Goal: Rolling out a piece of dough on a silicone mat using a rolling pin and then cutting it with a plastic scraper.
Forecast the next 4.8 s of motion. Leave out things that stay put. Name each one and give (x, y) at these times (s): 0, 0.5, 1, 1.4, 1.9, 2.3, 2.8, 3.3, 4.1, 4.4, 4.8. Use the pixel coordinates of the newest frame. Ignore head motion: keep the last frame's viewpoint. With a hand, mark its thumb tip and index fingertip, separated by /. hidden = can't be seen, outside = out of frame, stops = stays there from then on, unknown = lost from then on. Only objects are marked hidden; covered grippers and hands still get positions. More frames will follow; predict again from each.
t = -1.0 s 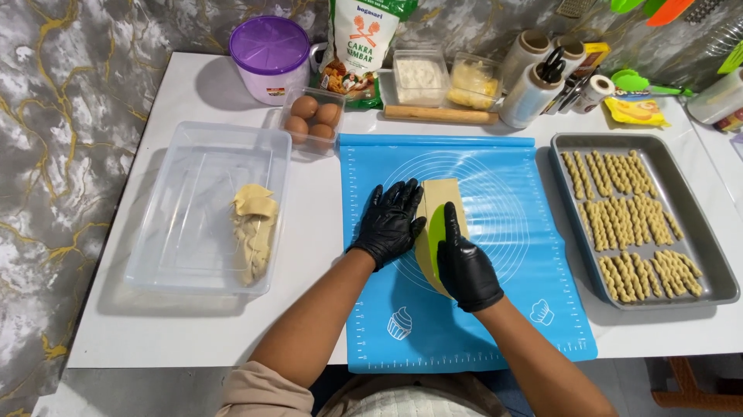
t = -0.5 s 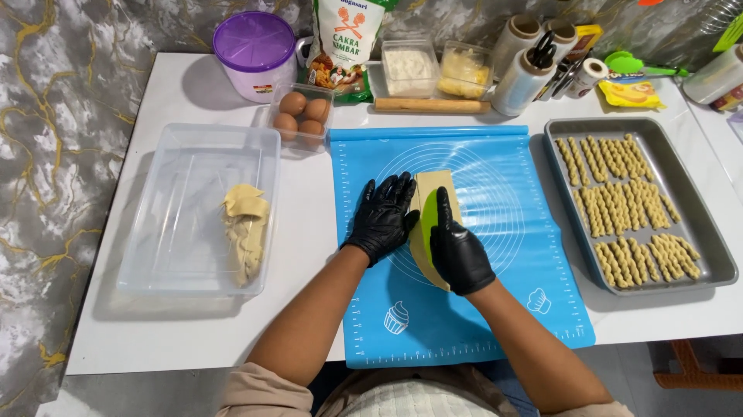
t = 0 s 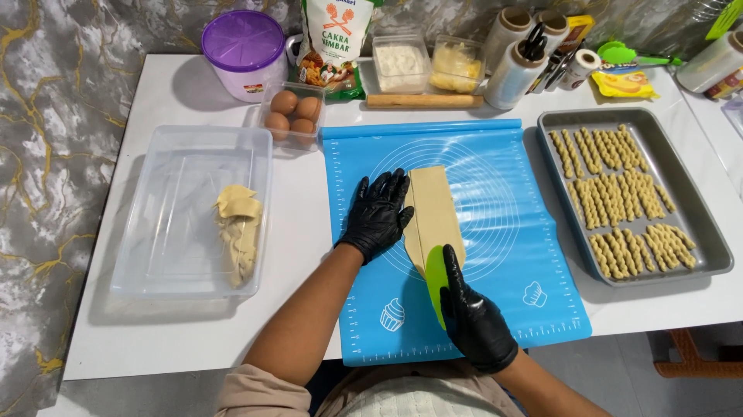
green plastic dough scraper: (437, 278) (483, 207) (488, 146) (494, 146) (492, 146) (491, 148) (491, 148) (488, 148) (486, 148) stops
thin strip of dough: (412, 240) (412, 240) (412, 240) (407, 232) (415, 232) (421, 245) (416, 245) (422, 261) (427, 278) (295, 218) (253, 204)
left hand: (410, 209)/(407, 176) (411, 210)/(411, 177) (409, 198)/(409, 171) (408, 174)/(404, 172) (408, 192)/(406, 190) (409, 253)/(413, 252) (413, 223)/(411, 210) (420, 266)/(415, 260) (420, 279)/(422, 268) (290, 220)/(290, 198) (260, 207)/(240, 173)
right hand: (443, 297)/(450, 258) (482, 210)/(492, 165) (472, 146)/(491, 128) (479, 147)/(495, 129) (475, 146)/(491, 129) stops

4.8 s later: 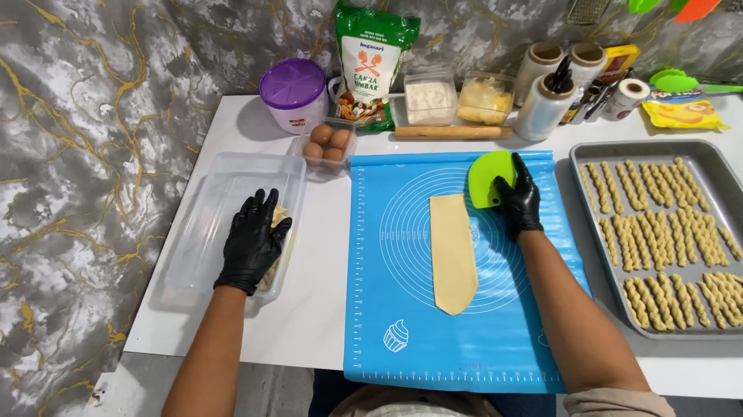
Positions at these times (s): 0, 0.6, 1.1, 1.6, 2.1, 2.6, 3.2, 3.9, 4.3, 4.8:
left hand: (287, 220)/(274, 190) (280, 208)/(283, 186) (451, 227)/(456, 215) (480, 251)/(486, 240) (449, 213)/(448, 205) (440, 209)/(442, 198) (437, 213)/(443, 206) (424, 202)/(429, 200) (422, 197)/(425, 199) (415, 201)/(418, 206)
right hand: (490, 178)/(513, 157) (501, 192)/(511, 162) (493, 172)/(483, 164) (465, 186)/(460, 177) (440, 222)/(436, 216) (446, 219)/(432, 221) (454, 212)/(441, 196) (436, 222)/(450, 246) (430, 217)/(448, 252) (418, 259)/(423, 235)

